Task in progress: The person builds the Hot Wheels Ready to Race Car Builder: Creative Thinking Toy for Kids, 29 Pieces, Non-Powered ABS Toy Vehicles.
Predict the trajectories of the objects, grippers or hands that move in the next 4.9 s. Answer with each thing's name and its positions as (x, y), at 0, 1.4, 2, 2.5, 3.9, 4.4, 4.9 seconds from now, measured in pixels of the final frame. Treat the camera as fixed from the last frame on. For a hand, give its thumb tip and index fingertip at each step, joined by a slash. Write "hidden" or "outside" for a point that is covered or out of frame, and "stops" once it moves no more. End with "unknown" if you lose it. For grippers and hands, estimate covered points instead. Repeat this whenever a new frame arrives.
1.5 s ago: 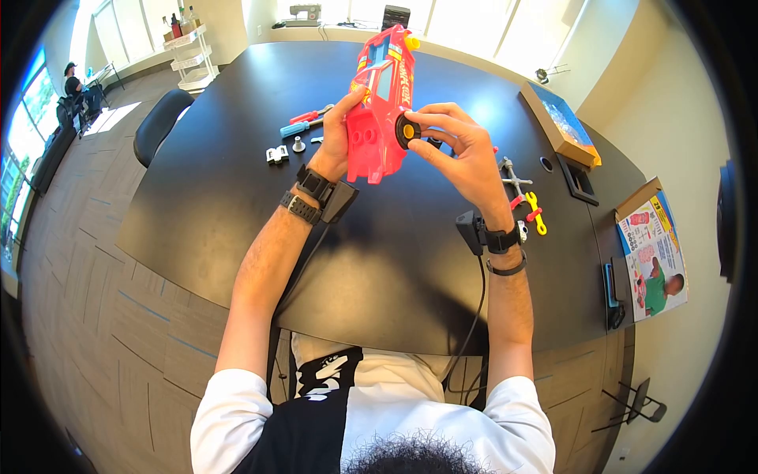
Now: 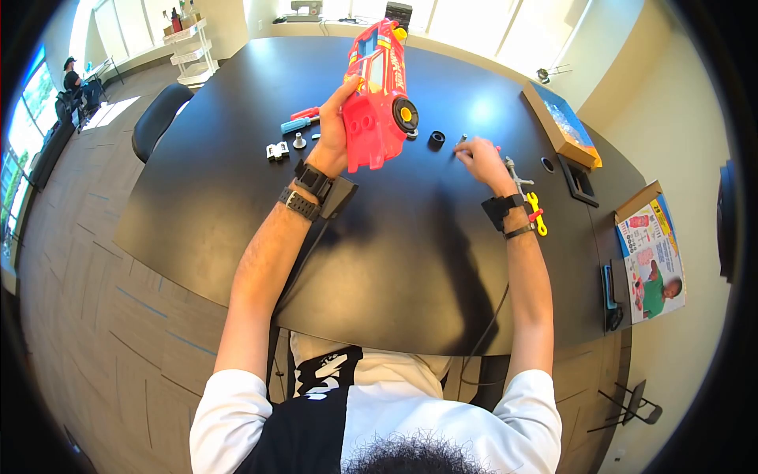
red toy car body: (375, 95) (381, 99) (382, 101) (384, 103) (374, 97) (385, 107) (380, 104)
black toy wheel: (405, 115) (412, 122) (415, 124) (416, 130) (403, 124) (412, 140) (408, 134)
black toy wheel: (436, 140) (436, 140) (436, 140) hidden (436, 149) (449, 59) (414, 37)
black wheel bolt: (456, 153) (423, 121) (419, 124) (420, 130) (407, 124) (417, 140) (412, 134)
left hand: (354, 72)/(385, 75) (364, 76)/(392, 83) (365, 78)/(392, 85) (371, 81)/(393, 89) (350, 70)/(383, 73) (372, 79)/(399, 84) (363, 75)/(390, 81)
right hand: (462, 155)/(458, 150) (435, 115)/(443, 127) (439, 116)/(437, 121) (419, 127)/(436, 134) (438, 145)/(441, 141) (453, 61)/(460, 44) (436, 63)/(433, 84)

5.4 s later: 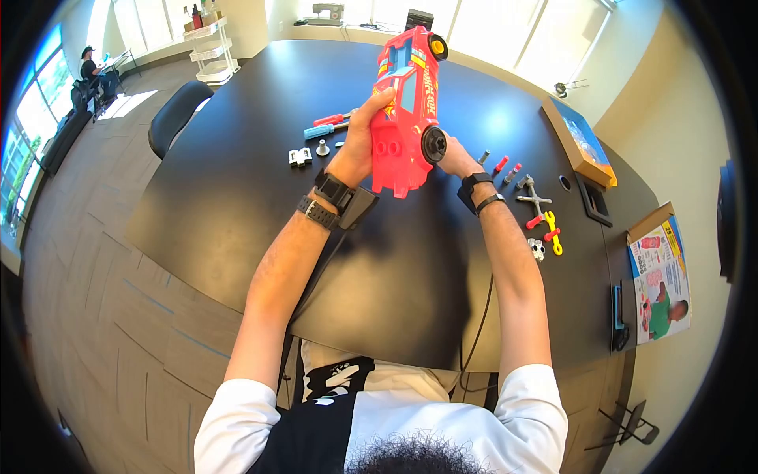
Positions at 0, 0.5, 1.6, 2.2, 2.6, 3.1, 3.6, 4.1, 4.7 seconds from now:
black toy wheel: (434, 145) (432, 148) (437, 157) (437, 158) (432, 150) (434, 150) (432, 149) (434, 152) (440, 160)
black toy wheel: (438, 47) (442, 50) (453, 57) (453, 58) (444, 51) (445, 49) (443, 50) (448, 53) (455, 61)
black wheel bolt: (437, 145) (437, 148) (442, 158) (441, 158) (436, 150) (439, 150) (437, 149) (439, 153) (445, 160)
gray wheel rim ring: hidden (465, 78) (456, 56) (457, 58) (446, 51) (448, 49) (446, 50) (450, 53) hidden
gray wheel bolt: (483, 158) (483, 158) (483, 158) (483, 158) (483, 158) (476, 145) (471, 136) (478, 53) (462, 61)
left hand: (387, 85)/(408, 91) (392, 87)/(416, 90) (399, 93)/(426, 99) (399, 93)/(427, 98) (393, 89)/(418, 93) (392, 86)/(422, 93) (391, 87)/(419, 92) (397, 90)/(421, 94) (405, 95)/(429, 101)
right hand: (437, 143)/(426, 128) (464, 87)/(466, 68) (460, 67)/(454, 42) (468, 65)/(449, 41) (486, 81)/(470, 75) (480, 152)/(477, 146) (472, 133)/(467, 129) (493, 43)/(485, 37) (464, 54)/(476, 58)

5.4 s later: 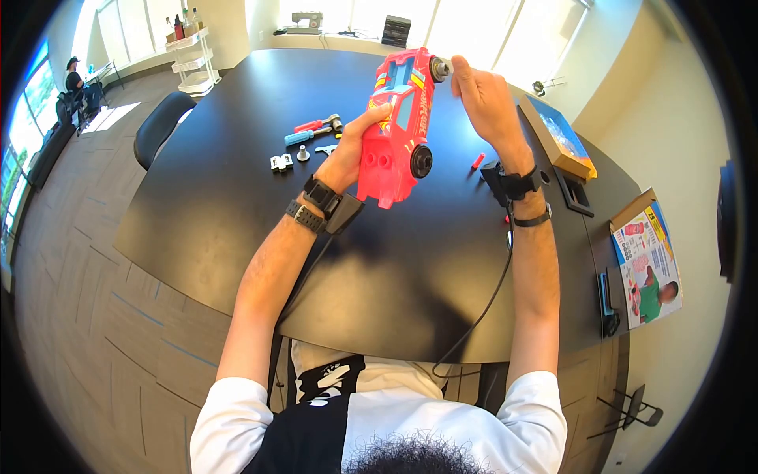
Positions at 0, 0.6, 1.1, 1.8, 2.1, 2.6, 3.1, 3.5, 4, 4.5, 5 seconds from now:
red toy car body: (394, 127) (396, 128) (401, 132) (396, 119) (418, 118) (425, 140) (421, 138) (424, 134) (419, 128) stops
black toy wheel: (420, 161) (421, 163) (423, 170) (431, 147) hidden hidden hidden hidden hidden hidden hidden
black wheel bolt: (424, 161) (426, 163) (428, 170) (435, 148) hidden hidden hidden hidden hidden hidden hidden
gray wheel bolt: (443, 69) (443, 70) (450, 79) (432, 63) (453, 64) (470, 98) (466, 95) hidden hidden hidden hidden
chrome engine block with two holes: hidden hidden hidden hidden hidden (526, 244) (517, 238) (483, 187) (440, 163) (432, 152) (433, 149)
red toy screw: hidden hidden hidden hidden hidden (514, 216) (514, 216) (514, 216) (514, 216) (514, 216) (507, 196)
left hand: (388, 102)/(411, 108) (389, 103)/(412, 111) (397, 109)/(417, 116) (385, 92)/(403, 100) (391, 91)/(412, 98) (409, 107)/(431, 118) (405, 105)/(426, 114) (412, 110)/(422, 108) (435, 143)/(425, 110) (427, 122)/(421, 104) (425, 128)/(420, 105)
right hand: (450, 61)/(457, 80) (448, 62)/(457, 71) (448, 77)/(463, 87) (440, 112)/(438, 132) (445, 145)/(440, 128) (529, 191)/(531, 186) (515, 238)/(528, 239) (477, 196)/(497, 195) (429, 167)/(456, 161) (513, 208)/(517, 196) (504, 197)/(503, 193)

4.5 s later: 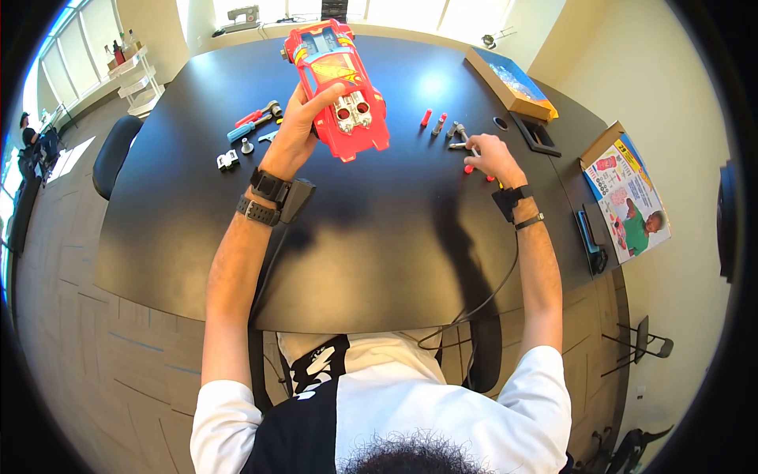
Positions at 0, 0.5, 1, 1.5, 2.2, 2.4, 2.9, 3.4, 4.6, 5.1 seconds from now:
chrome engine block with two holes: (352, 113) (354, 110) (359, 115) (358, 119) (362, 127) (365, 129) (366, 131) (365, 131) (351, 121) (350, 121)
red toy screw: (469, 168) (457, 146) (364, 113) (361, 117) (362, 128) (362, 131) (363, 132) hidden (346, 121) (345, 121)
left hand: (343, 84)/(340, 69) (344, 91)/(339, 71) (328, 79)/(335, 70) (330, 81)/(334, 67) (341, 86)/(342, 74) (344, 88)/(343, 74) (345, 88)/(345, 74) (345, 89)/(346, 73) (324, 81)/(333, 74) (326, 79)/(334, 72)
right hand: (468, 157)/(471, 145) (455, 148)/(453, 143) (388, 109)/(383, 94) (363, 128)/(376, 115) (355, 131)/(376, 120) (358, 129)/(377, 120) (355, 130)/(382, 126) (358, 134)/(378, 126) (476, 139)/(489, 136) (480, 182)/(484, 176)

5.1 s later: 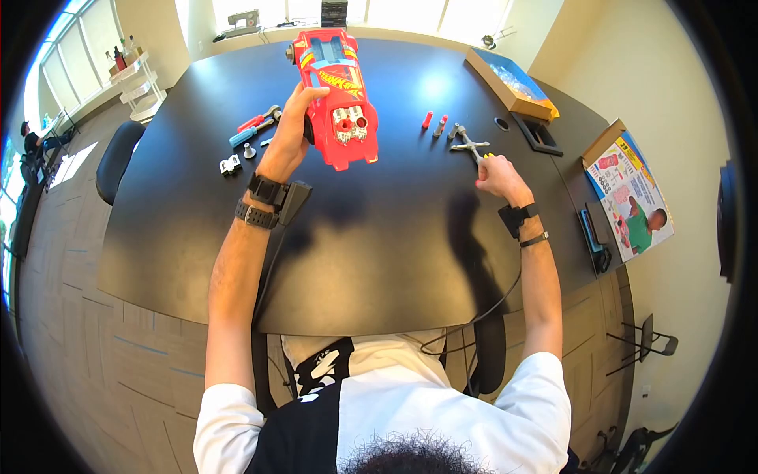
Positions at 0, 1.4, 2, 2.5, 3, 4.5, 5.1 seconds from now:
red toy car body: (334, 98) (340, 98) (338, 97) (337, 98) (341, 99) (360, 100) (370, 94)
chrome engine block with two holes: (349, 124) (353, 127) (350, 128) (350, 128) (352, 130) (371, 132) (379, 125)
red toy screw: (345, 124) (346, 130) (344, 130) (343, 130) (345, 132) (362, 137) (371, 127)
red toy screw: (483, 173) (338, 130) (340, 129) (338, 130) (340, 131) (372, 130) (400, 121)
left hand: (324, 83)/(333, 76) (328, 86)/(334, 71) (326, 85)/(332, 69) (326, 84)/(332, 71) (328, 88)/(335, 70) (327, 72)/(334, 66) (231, 161)/(216, 146)
right hand: (481, 183)/(485, 177) (365, 142)/(382, 120) (356, 152)/(380, 119) (363, 142)/(379, 120) (364, 136)/(381, 123) (372, 84)/(366, 84) (386, 79)/(374, 80)

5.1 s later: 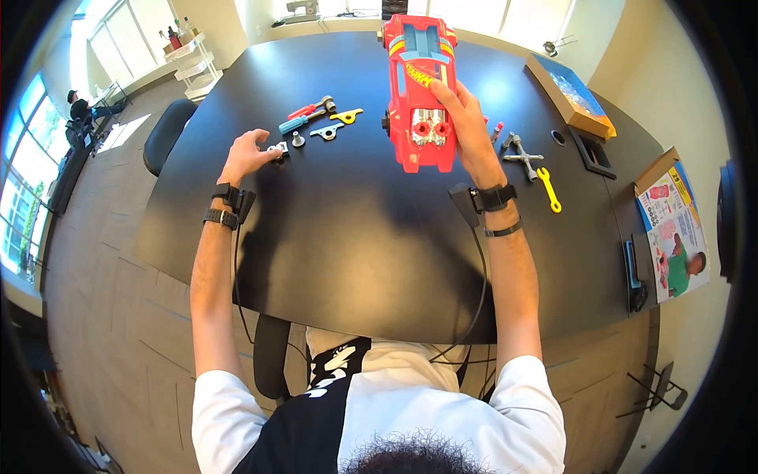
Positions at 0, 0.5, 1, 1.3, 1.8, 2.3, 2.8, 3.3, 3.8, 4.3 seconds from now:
red toy car body: (420, 94) (414, 105) (398, 115) (406, 107) (416, 97) (424, 95) (425, 95) (426, 94) (425, 91) (419, 95)
black toy wheel: hidden hidden hidden hidden hidden hidden hidden hidden (407, 141) (390, 131)
chrome engine block with two holes: (429, 127) (425, 137) (410, 152) (417, 145) (422, 137) (429, 131) (431, 129) (432, 127) (465, 135) hidden
red toy screw: (420, 128) (416, 139) (403, 157) (410, 150) (414, 142) (422, 134) (423, 132) (423, 130) hidden hidden
red toy screw: (441, 129) (437, 138) (421, 152) (429, 146) (433, 140) (441, 134) (442, 132) (444, 131) hidden hidden
chrome twin exhaust piece: (277, 150) (271, 150) (370, 66) (401, 54) (421, 43) (428, 44) (430, 43) (433, 43) hidden hidden
left hand: (278, 148)/(265, 131) (277, 157)/(264, 146) (374, 82)/(359, 55) (406, 68)/(384, 15) (415, 48)/(405, 38) (325, 56)/(319, 56) (298, 147)/(302, 133) (333, 133)/(329, 123) (397, 64)/(428, 71) (373, 48)/(376, 62)
right hand: (438, 79)/(426, 79) (427, 91)/(421, 90) (405, 105)/(405, 99) (415, 98)/(413, 91) (426, 90)/(425, 80) (436, 86)/(433, 80) unknown

